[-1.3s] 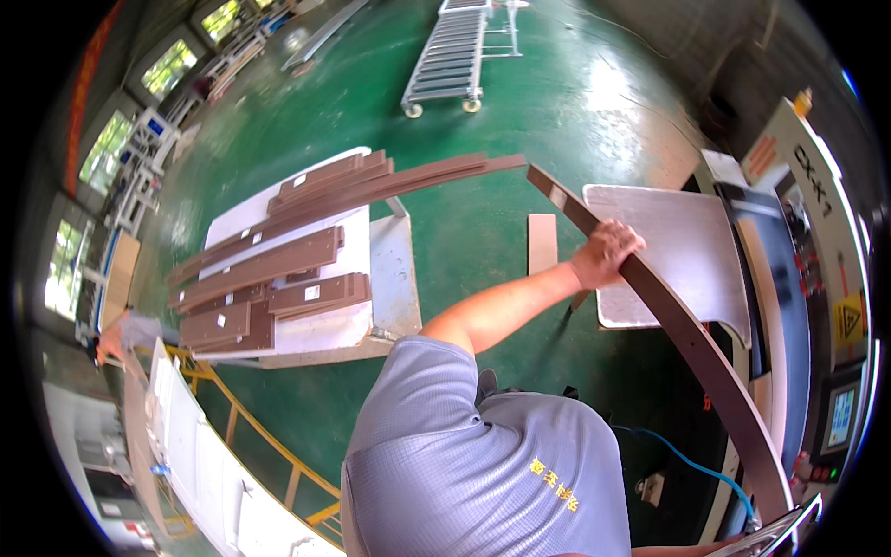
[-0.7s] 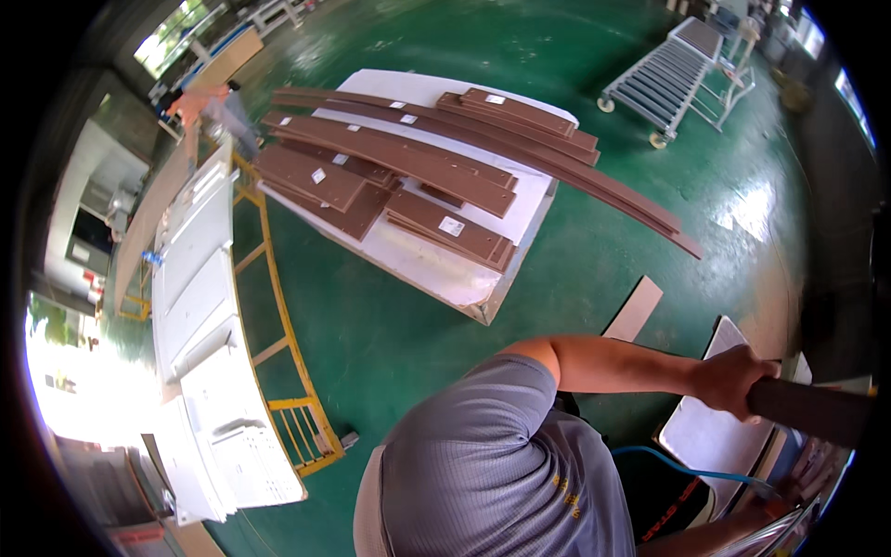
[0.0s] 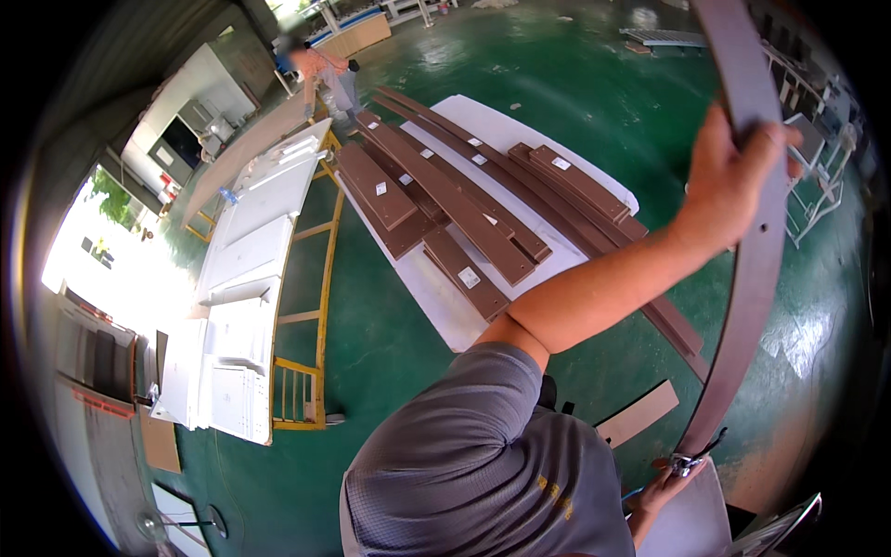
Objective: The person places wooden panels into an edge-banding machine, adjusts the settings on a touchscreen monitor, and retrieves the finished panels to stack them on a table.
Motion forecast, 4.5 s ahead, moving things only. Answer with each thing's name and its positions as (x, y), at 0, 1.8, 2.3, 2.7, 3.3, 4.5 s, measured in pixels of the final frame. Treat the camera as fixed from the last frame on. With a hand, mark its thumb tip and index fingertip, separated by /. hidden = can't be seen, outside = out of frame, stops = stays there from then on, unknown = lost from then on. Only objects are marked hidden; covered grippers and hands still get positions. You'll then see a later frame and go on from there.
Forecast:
air blow gun with orange handle: (684, 462) (666, 306) (668, 339) (675, 341) (668, 340) (668, 331)
long brown wooden strip: (760, 209) (539, 194) (522, 195) (524, 201) (534, 210) (549, 227)
left hand: (769, 130)/(758, 105) (543, 202)/(542, 220) (536, 202)/(538, 220) (538, 207)/(539, 227) (535, 215)/(522, 214) (587, 203)/(599, 194)
right hand: (673, 464)/(704, 450) (662, 327)/(671, 308) (670, 351)/(671, 337) (679, 351)/(681, 339) (668, 360)/(676, 328) (663, 350)/(675, 316)

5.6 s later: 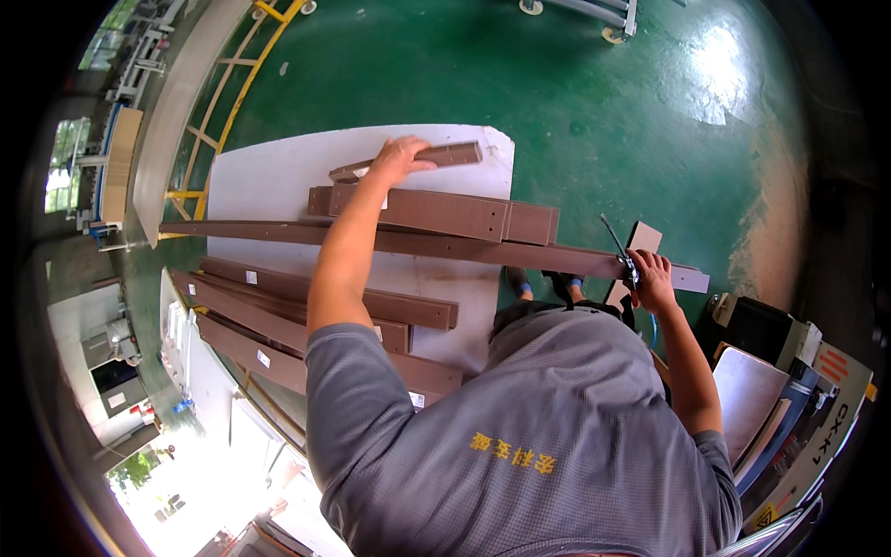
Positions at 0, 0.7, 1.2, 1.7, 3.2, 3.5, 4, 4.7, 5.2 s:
air blow gun with orange handle: (631, 269) (632, 264) (631, 264) (636, 273) (579, 202) (595, 191) (570, 240) (508, 246) (443, 260)
long brown wooden strip: (414, 242) (408, 245) (414, 247) (392, 235) (365, 179) (343, 186) (335, 204) stops
bunch of long brown wooden strips: hidden hidden hidden (388, 245) (364, 185) (343, 193) (337, 210) stops
bunch of short brown boards: (406, 162) (417, 215) (428, 215) (376, 151) stops
medium brown strip with label: (306, 287) (306, 287) (306, 287) (306, 287) (306, 287) (306, 287) (306, 287) (324, 283) (341, 276)
left hand: (432, 166)/(427, 146) (439, 221)/(441, 188) (414, 227)/(429, 197) (388, 217)/(370, 248) (343, 155)/(332, 191) (370, 191)/(332, 202) (450, 280)/(412, 281) (447, 295)/(431, 306) (451, 282)/(437, 285)
right hand: (635, 290)/(631, 250) (634, 286)/(631, 248) (635, 287)/(632, 248) (634, 274)/(633, 248) (581, 214)/(582, 181) (595, 200)/(586, 172) (590, 265)/(584, 253) (507, 264)/(496, 254) (446, 275)/(442, 262)

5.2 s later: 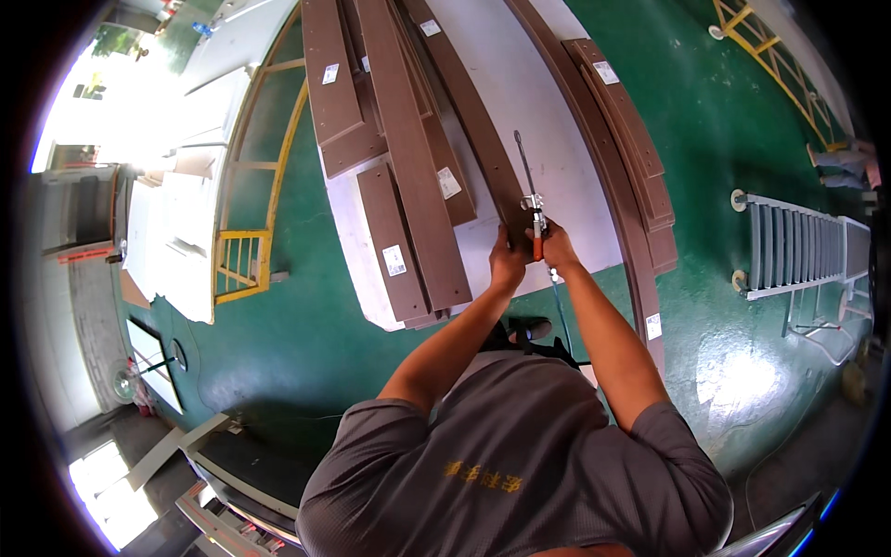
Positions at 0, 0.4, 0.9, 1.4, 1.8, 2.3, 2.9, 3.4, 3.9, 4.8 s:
air blow gun with orange handle: (536, 220) (595, 292) (590, 333) (591, 325) (611, 350) (618, 428) (595, 298) (607, 318) (582, 462) (419, 484)
medium brown strip with label: (476, 123) (511, 136) (517, 147) (514, 141) (532, 159) (560, 219) (511, 139) (518, 153) (555, 223) outside
medium brown strip with label: (473, 127) (508, 139) (512, 149) (511, 144) (509, 148) (509, 148) (509, 142) (519, 156) (546, 223) outside
medium brown strip with label: (471, 130) (506, 143) (509, 152) (508, 147) (507, 147) (507, 146) (506, 145) (517, 159) (541, 224) outside
left hand: (524, 238)/(509, 224) (567, 295)/(564, 275) (571, 281)/(558, 264) (562, 256)/(551, 245) (567, 243)/(546, 233) (567, 227)/(561, 232) (550, 231)/(529, 219) (568, 237)/(550, 240) (529, 171)/(544, 178) outside/(587, 548)
right hand: (525, 229)/(531, 218) (583, 309)/(589, 288) (582, 351)/(604, 325) (583, 342)/(603, 317) (597, 369)/(618, 347) (603, 435)/(624, 427) (586, 317)/(606, 297) (593, 323)/(593, 328) (575, 454)/(591, 436) (416, 480)/(413, 475)

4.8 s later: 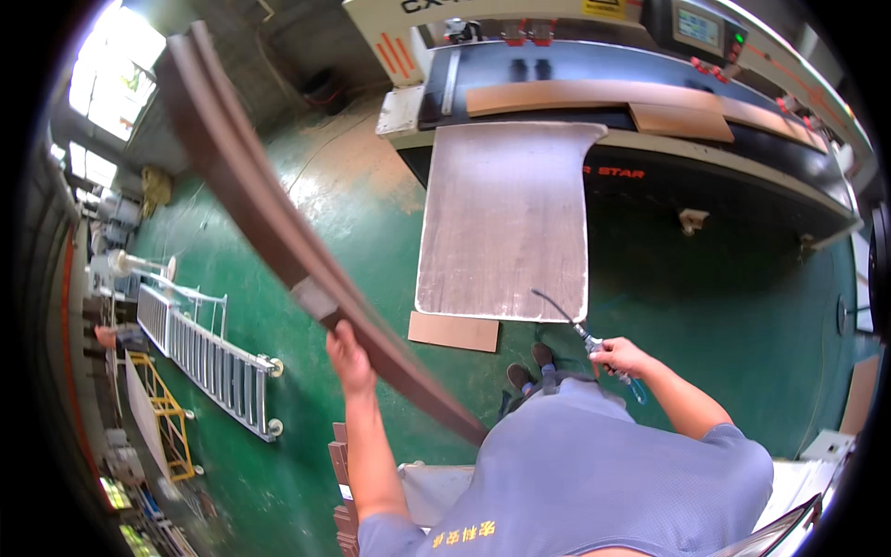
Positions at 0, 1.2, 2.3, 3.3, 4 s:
air blow gun with orange handle: (593, 344) (714, 272) (751, 156) (775, 125) (727, 147)
medium brown strip with label: (299, 265) (506, 216) hidden hidden (518, 155)
medium brown strip with label: (294, 269) (513, 216) hidden hidden hidden
medium brown strip with label: (288, 273) (518, 216) hidden hidden hidden
wide light wood panel: hidden hidden (657, 1) (685, 147) (668, 177)
left hand: (336, 327)/(345, 308) (506, 258)/(479, 255) outside (660, 95)/(665, 64) (667, 138)/(665, 114)
right hand: (593, 358)/(596, 362) (714, 284)/(713, 286) (739, 151)/(732, 148) (761, 112)/(761, 121) (722, 143)/(721, 153)

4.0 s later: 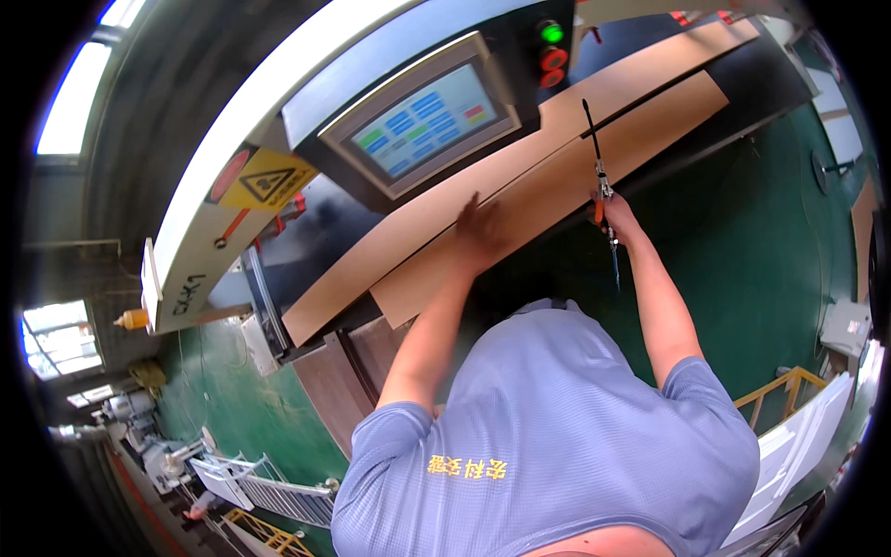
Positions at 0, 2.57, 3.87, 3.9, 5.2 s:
air blow gun with orange handle: (603, 188) (539, 55) outside outside (510, 303)
long light wood panel: (508, 164) (419, 33) (275, 69) (271, 81) hidden
left hand: (502, 241)/(486, 204) (197, 385)/(173, 372) (170, 258)/(166, 232) (172, 253)/(167, 228) (323, 367)/(299, 365)
right hand: (593, 189)/(595, 202) (460, 66)/(500, 107) outside outside (523, 319)/(526, 314)

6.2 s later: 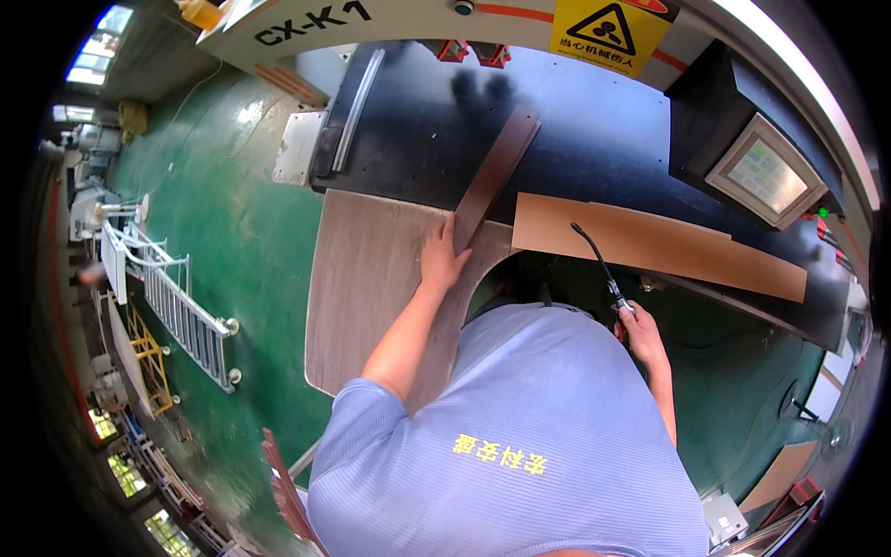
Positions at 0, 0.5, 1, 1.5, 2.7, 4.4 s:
air blow gun with orange handle: (620, 299) (597, 299) (590, 308) (586, 309) (587, 309) hidden
medium brown strip with label: (458, 240) (424, 222) (431, 230) (429, 224) (427, 216) (451, 163)
medium brown strip with label: (420, 248) (425, 223) (426, 228) (399, 198) (400, 204) (415, 160)
left hand: (467, 251)/(448, 215) (429, 237)/(421, 208) (457, 262)/(431, 217) (408, 221)/(385, 196) (427, 240)/(400, 212) (458, 171)/(425, 147)
right hand: (622, 307)/(616, 315) (597, 309)/(596, 315) (591, 317)/(590, 317) stops

